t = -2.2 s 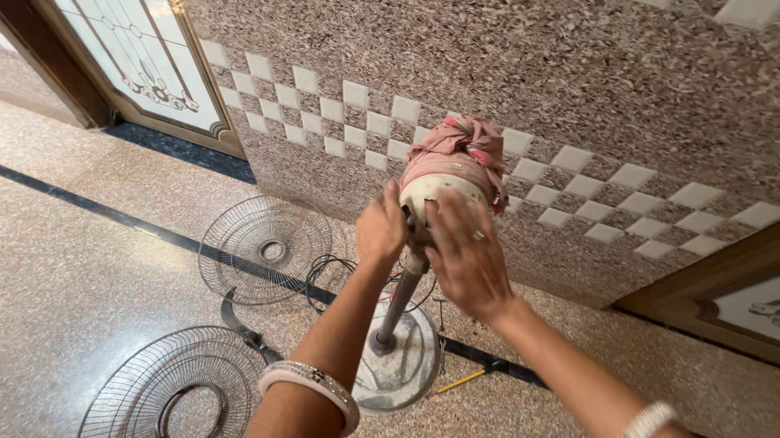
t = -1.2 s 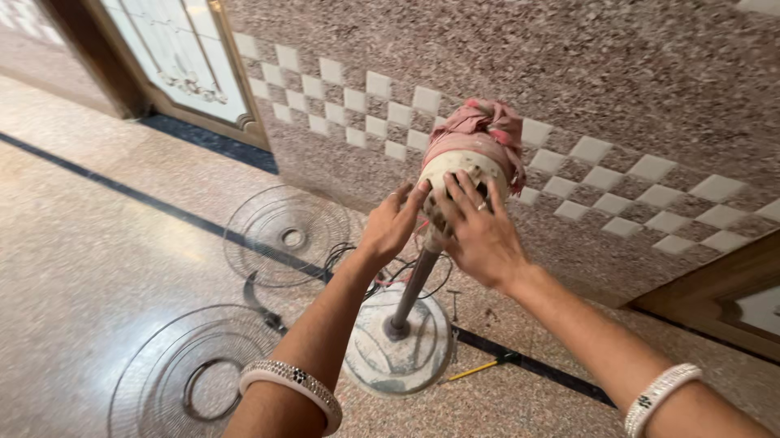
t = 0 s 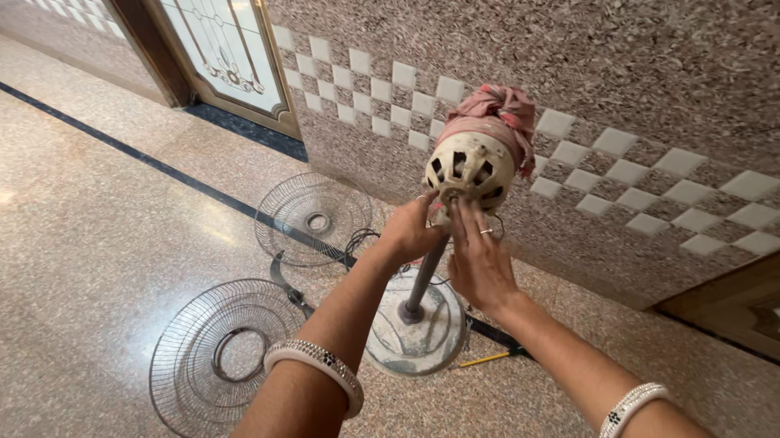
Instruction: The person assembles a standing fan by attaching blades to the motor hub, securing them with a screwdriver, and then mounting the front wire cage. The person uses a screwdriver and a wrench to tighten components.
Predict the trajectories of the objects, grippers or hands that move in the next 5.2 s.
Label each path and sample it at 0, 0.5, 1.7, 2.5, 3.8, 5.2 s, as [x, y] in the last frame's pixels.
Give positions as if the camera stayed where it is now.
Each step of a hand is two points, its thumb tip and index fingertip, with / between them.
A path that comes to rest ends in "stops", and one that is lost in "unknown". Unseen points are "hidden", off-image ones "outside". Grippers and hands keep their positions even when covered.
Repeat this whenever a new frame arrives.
dark curved two-wing fan blade: [295, 297] [295, 297] [295, 297] [295, 297] [335, 334] [455, 214]
left hand: [444, 229]/[437, 185] [442, 267]/[448, 210] [307, 302]/[308, 287] [317, 307]/[316, 299] [344, 303]/[352, 294] [451, 214]/[464, 195]
right hand: [461, 249]/[458, 195] [477, 288]/[474, 282] [362, 300]/[360, 294] [331, 314]/[328, 311] [379, 291]/[376, 287] [520, 248]/[508, 218]

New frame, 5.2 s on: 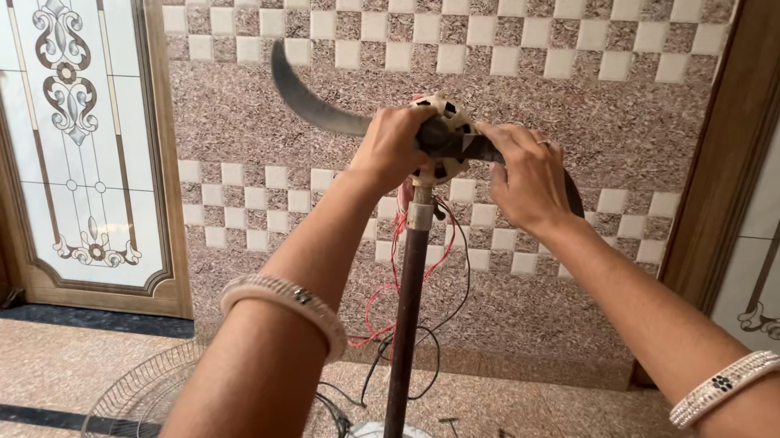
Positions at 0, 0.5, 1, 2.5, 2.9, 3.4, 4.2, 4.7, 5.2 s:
dark curved two-wing fan blade: [434, 136] [435, 122] [435, 127] [435, 126] [439, 144] [532, 202] stops
left hand: [425, 156]/[435, 125] [420, 147]/[433, 107] [416, 154]/[417, 114] [431, 147]/[421, 101] [432, 161]/[428, 133] [463, 326]/[460, 305] outside outside [499, 418]/[488, 430]
right hand: [499, 164]/[482, 125] [502, 145]/[463, 116] [506, 151]/[462, 118] [486, 173]/[454, 122] [488, 192]/[472, 147] [509, 329]/[497, 316] outside outside outside/[511, 432]

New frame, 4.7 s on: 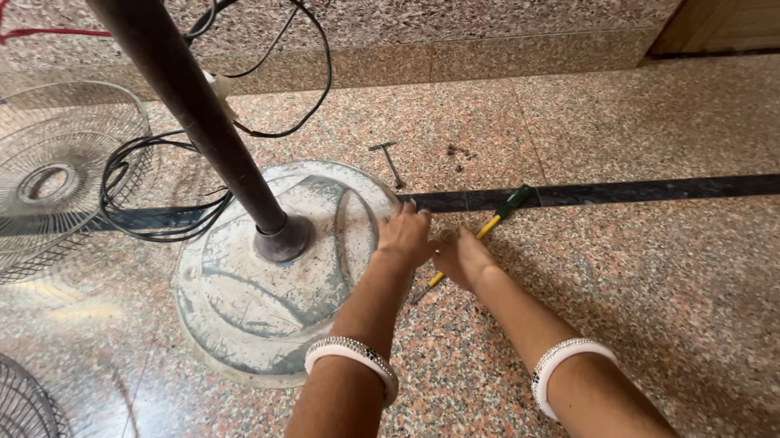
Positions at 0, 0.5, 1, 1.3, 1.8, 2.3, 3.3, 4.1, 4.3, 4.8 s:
long yellow screwdriver with green handle: [484, 231] [541, 173] hidden hidden hidden hidden hidden hidden hidden hidden
left hand: [437, 249]/[426, 217] [418, 139]/[406, 160] unknown
right hand: [453, 262]/[444, 245] [459, 177]/[440, 156] unknown

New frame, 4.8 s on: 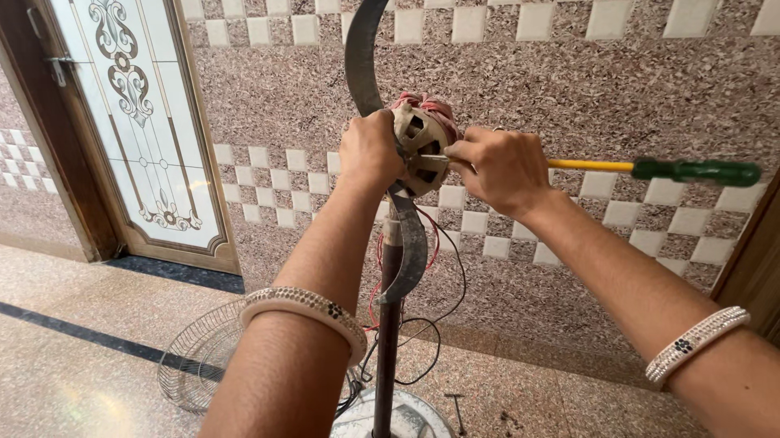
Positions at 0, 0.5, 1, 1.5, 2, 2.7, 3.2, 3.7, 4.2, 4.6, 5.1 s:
dark curved two-wing fan blade: [392, 168] [392, 163] [385, 167] [382, 163] [387, 165] [378, 164] [373, 161] [381, 163] [381, 169] stops
long yellow screwdriver with green handle: [591, 164] [593, 156] [564, 166] [566, 169] [574, 208] [570, 192] [560, 120] [582, 162] [570, 168] [585, 120] [587, 102]
right hand: [452, 160]/[451, 156] [451, 148]/[447, 152] [436, 172]/[443, 170] [435, 163]/[447, 166] [428, 163]/[434, 181] [435, 151]/[445, 166] [425, 151]/[420, 146] [423, 164]/[427, 176] [429, 165]/[424, 163] [439, 135]/[422, 142] [440, 148]/[452, 160]

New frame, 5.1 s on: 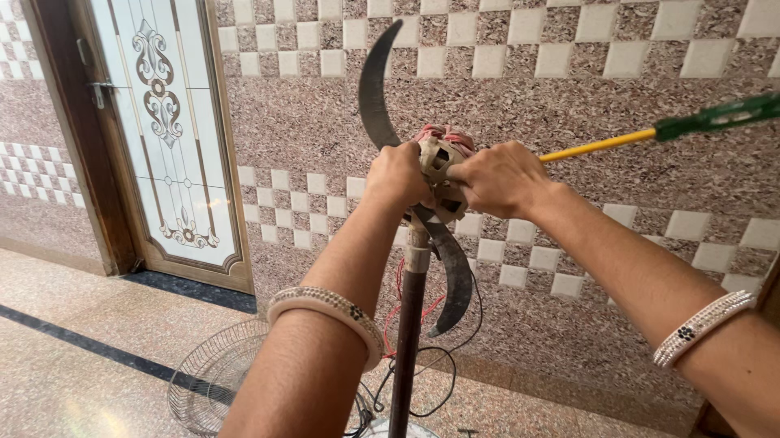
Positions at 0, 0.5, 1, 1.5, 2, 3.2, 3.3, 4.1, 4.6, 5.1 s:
long yellow screwdriver with green handle: [607, 144] [600, 159] [595, 123] [598, 159] [602, 197] [632, 104] [621, 109] [611, 138] [613, 142] [600, 124]
left hand: [429, 208]/[411, 168] [432, 204]/[410, 164] [437, 203]/[420, 167] [435, 207]/[415, 162] [435, 204]/[415, 174] [438, 190]/[418, 173] [433, 188]/[419, 168] [430, 193]/[433, 171] [430, 191]/[433, 167] [426, 195]/[426, 171]
right hand: [466, 179]/[476, 190] [447, 184]/[458, 180] [455, 178]/[467, 188] [445, 183]/[444, 183] [453, 177]/[439, 179] [494, 144]/[488, 150] [478, 146]/[485, 157] [481, 168]/[477, 170] [485, 172]/[481, 173] [469, 164]/[482, 160]

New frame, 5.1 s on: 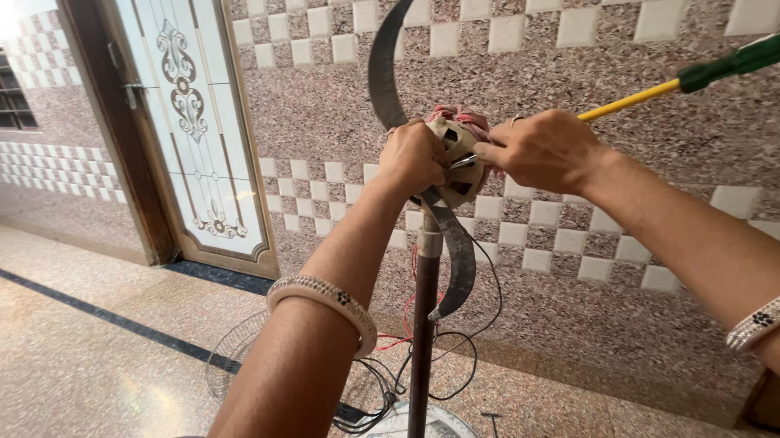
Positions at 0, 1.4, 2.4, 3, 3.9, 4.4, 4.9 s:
dark curved two-wing fan blade: [420, 180] [418, 171] [416, 147] [413, 144] [413, 144] [413, 144] [430, 145]
long yellow screwdriver with green handle: [624, 102] [610, 232] [582, 316] [551, 380] [504, 371] [534, 299] [528, 164]
left hand: [439, 183]/[439, 158] [418, 176]/[425, 148] [446, 215]/[421, 153] [442, 346]/[430, 294] [444, 353]/[439, 304] [425, 205]/[434, 174] [446, 122]/[447, 119]
right hand: [483, 150]/[497, 145] [493, 168]/[500, 185] [552, 190]/[556, 205] [490, 339]/[493, 331] [486, 364]/[484, 347] [479, 265]/[480, 253] [500, 158]/[513, 166]

